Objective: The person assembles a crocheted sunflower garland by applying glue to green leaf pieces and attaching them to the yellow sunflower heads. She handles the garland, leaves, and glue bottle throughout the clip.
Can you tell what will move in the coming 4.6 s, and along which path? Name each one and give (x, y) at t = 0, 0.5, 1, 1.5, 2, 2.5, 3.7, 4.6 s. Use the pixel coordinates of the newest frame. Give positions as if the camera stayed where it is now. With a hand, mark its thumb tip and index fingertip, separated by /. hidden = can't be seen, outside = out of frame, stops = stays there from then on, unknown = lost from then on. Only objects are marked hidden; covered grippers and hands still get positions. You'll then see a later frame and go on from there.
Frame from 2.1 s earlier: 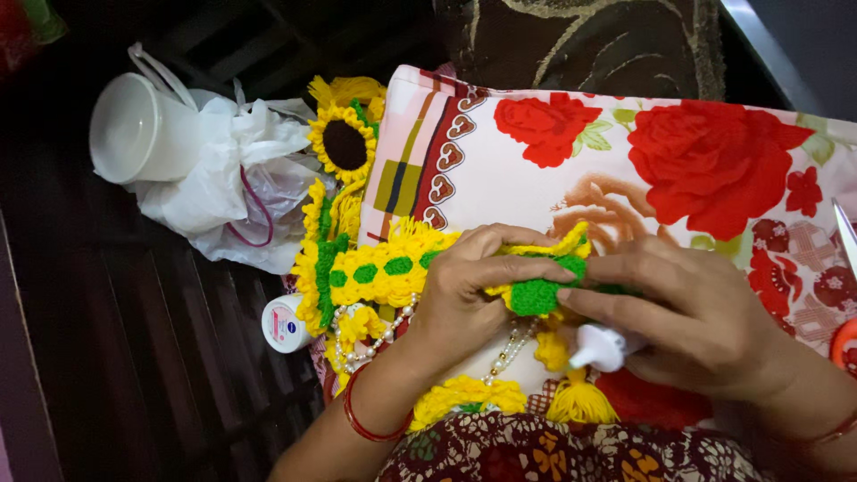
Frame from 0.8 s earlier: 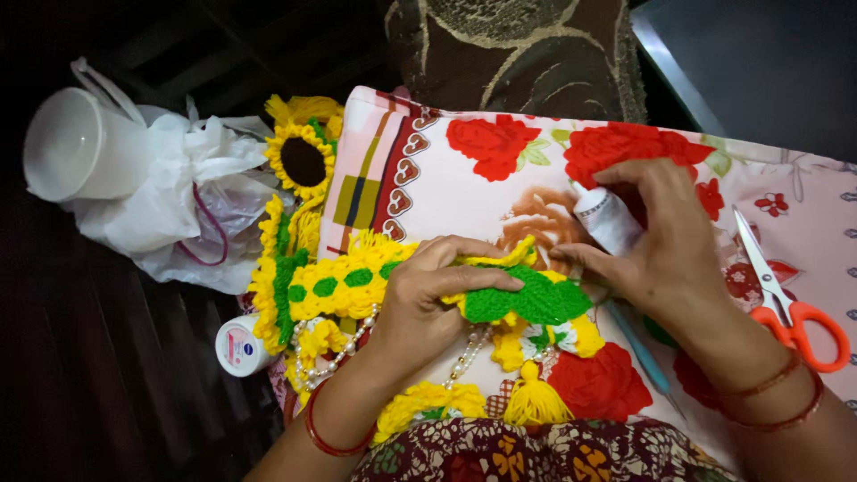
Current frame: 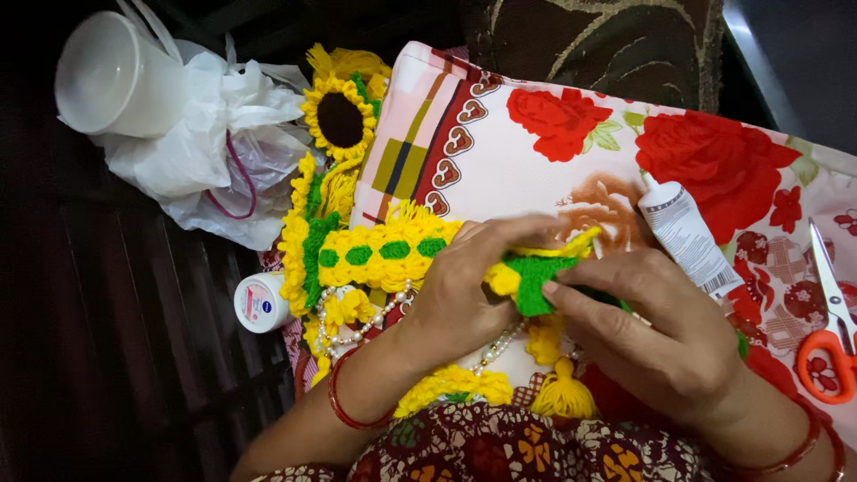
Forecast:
white glue tube: (686, 237) (686, 237) (686, 237) (686, 237) (686, 237) (686, 237) (686, 237) (699, 249)
green crocheted leaf pair: (538, 281) (563, 290) (563, 282) (582, 251) (581, 213) (579, 230) (579, 283) (591, 284)
left hand: (539, 291)/(563, 223) (533, 267)/(543, 243) (543, 255)/(552, 244) (565, 307)/(562, 240) (538, 252)/(539, 225) (539, 261)/(553, 194) (528, 293)/(562, 255) (548, 318)/(584, 270)
right hand: (568, 314)/(559, 285) (590, 309)/(589, 289) (604, 297)/(598, 262) (593, 265)/(583, 222) (596, 265)/(595, 167) (586, 266)/(588, 200) (580, 310)/(614, 261) (713, 263)/(718, 233)

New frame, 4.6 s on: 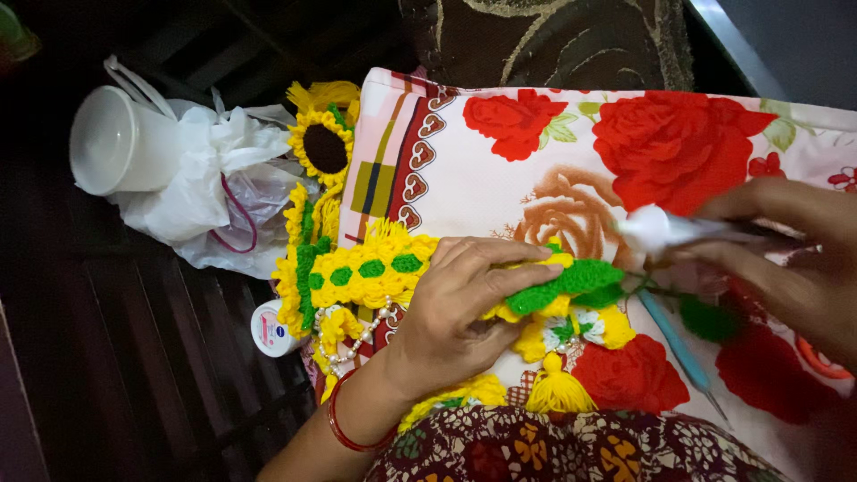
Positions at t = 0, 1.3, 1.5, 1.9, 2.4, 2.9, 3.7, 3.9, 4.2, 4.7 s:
crocheted sunflower garland: (375, 273) (373, 275) (372, 275) (375, 275) (377, 271) (377, 276) (362, 294) (373, 290) (383, 291) (374, 309)
white glue tube: (683, 233) (639, 276) (643, 281) (645, 285) (717, 238) (706, 226) stops
green crocheted leaf pair: (565, 283) (564, 299) (563, 301) (563, 305) (568, 309) (558, 300) (561, 183) (560, 182) (555, 197) (558, 175)
left hand: (534, 321)/(552, 270) (543, 332)/(547, 255) (542, 333)/(548, 247) (545, 333)/(547, 248) (538, 322)/(551, 259) (542, 320)/(539, 242) (511, 217)/(450, 126) (523, 283)/(519, 214) (519, 294)/(517, 236) (544, 294)/(547, 248)
right hand: (702, 245)/(702, 215) (686, 353)/(662, 255) (693, 354)/(670, 260) (694, 337)/(666, 261) (716, 221)/(713, 195) (590, 323)/(581, 278) (619, 192)/(623, 133) (607, 198)/(594, 181) (637, 177)/(625, 159) (586, 190)/(579, 162)

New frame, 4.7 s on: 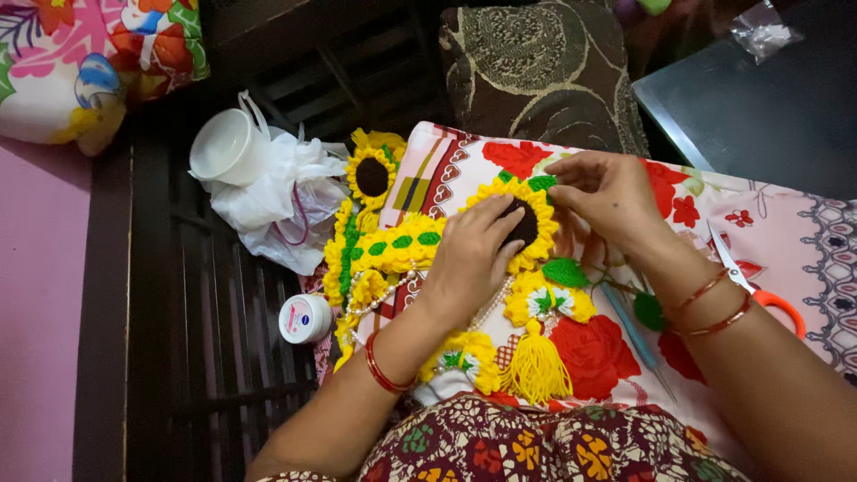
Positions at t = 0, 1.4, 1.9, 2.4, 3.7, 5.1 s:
crocheted sunflower garland: (404, 244) (463, 259) (468, 224) (475, 205) (476, 234) (467, 238)
green crocheted leaf pair: (536, 182) (540, 201) (522, 198) (522, 211) (528, 184) (501, 161)
left hand: (520, 245)/(521, 209) (516, 235)/(518, 161) (506, 213)/(508, 192) (494, 225)/(488, 214) (519, 211)/(512, 208) (472, 194)/(470, 155)
right hand: (553, 191)/(550, 175) (555, 226)/(561, 165) (538, 235)/(534, 150) (531, 241)/(516, 167) (555, 194)/(556, 181) (564, 194)/(543, 175)

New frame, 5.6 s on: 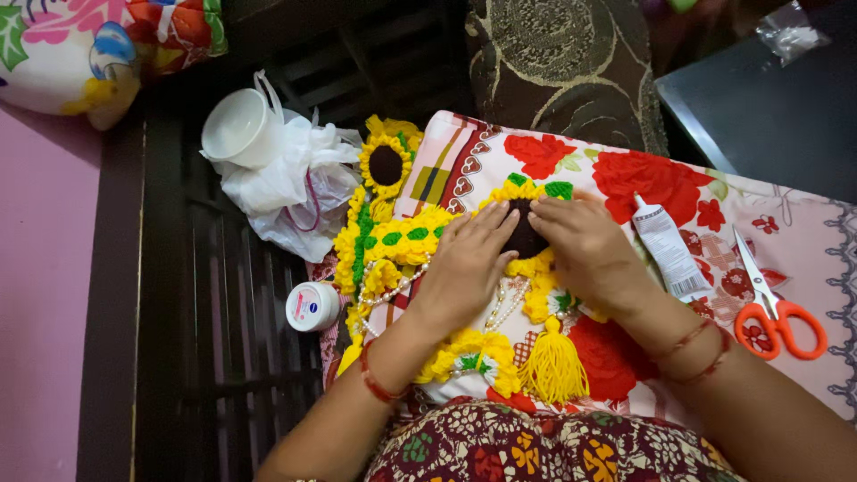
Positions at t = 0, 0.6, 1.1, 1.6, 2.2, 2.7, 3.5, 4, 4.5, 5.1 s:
crocheted sunflower garland: (422, 237) (457, 240) (466, 194) (472, 191) (472, 191) (472, 191) (472, 191) (472, 191) (472, 191) (447, 197)
green crocheted leaf: (596, 264) (596, 264) (596, 264) (594, 251) (600, 274) (583, 276) (572, 275) (556, 269) (502, 240) (508, 248)
green crocheted leaf: (683, 324) (683, 324) (683, 324) (683, 324) (682, 299) (664, 303) (594, 292) (581, 281) (565, 270) (592, 242)
green crocheted leaf pair: (549, 189) (573, 190) (602, 136) (593, 149) stops
left hand: (513, 253)/(513, 211) (421, 233)/(407, 232) (409, 159)/(396, 165) (443, 221)/(443, 209) (588, 277)/(605, 259) (580, 280)/(591, 252) (576, 274)/(583, 260) (570, 271)/(568, 256) (516, 246)/(520, 234) (547, 206)/(555, 185)
right hand: (555, 237)/(537, 212) (542, 223)/(571, 138) (562, 170)/(587, 95) (603, 270)/(608, 247) (649, 293)/(649, 275) (679, 309)/(687, 302) (604, 298)/(596, 280) (590, 283)/(584, 265) (566, 265)/(558, 253) (595, 234)/(584, 228)

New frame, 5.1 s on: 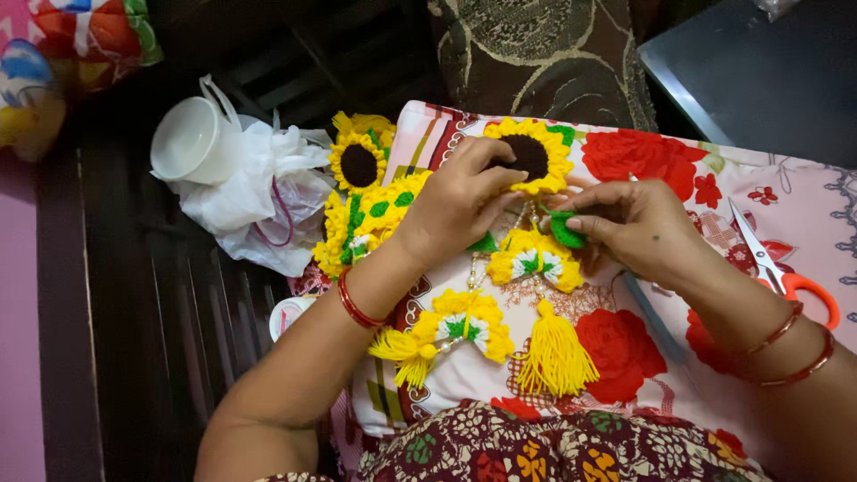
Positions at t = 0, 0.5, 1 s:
green crocheted leaf: (566, 229) (545, 213) (537, 209)
left hand: (513, 198)/(518, 176) (505, 184)/(503, 170) (499, 185)/(495, 164)
right hand: (567, 222)/(555, 216) (547, 203)/(551, 200) (544, 202)/(555, 195)

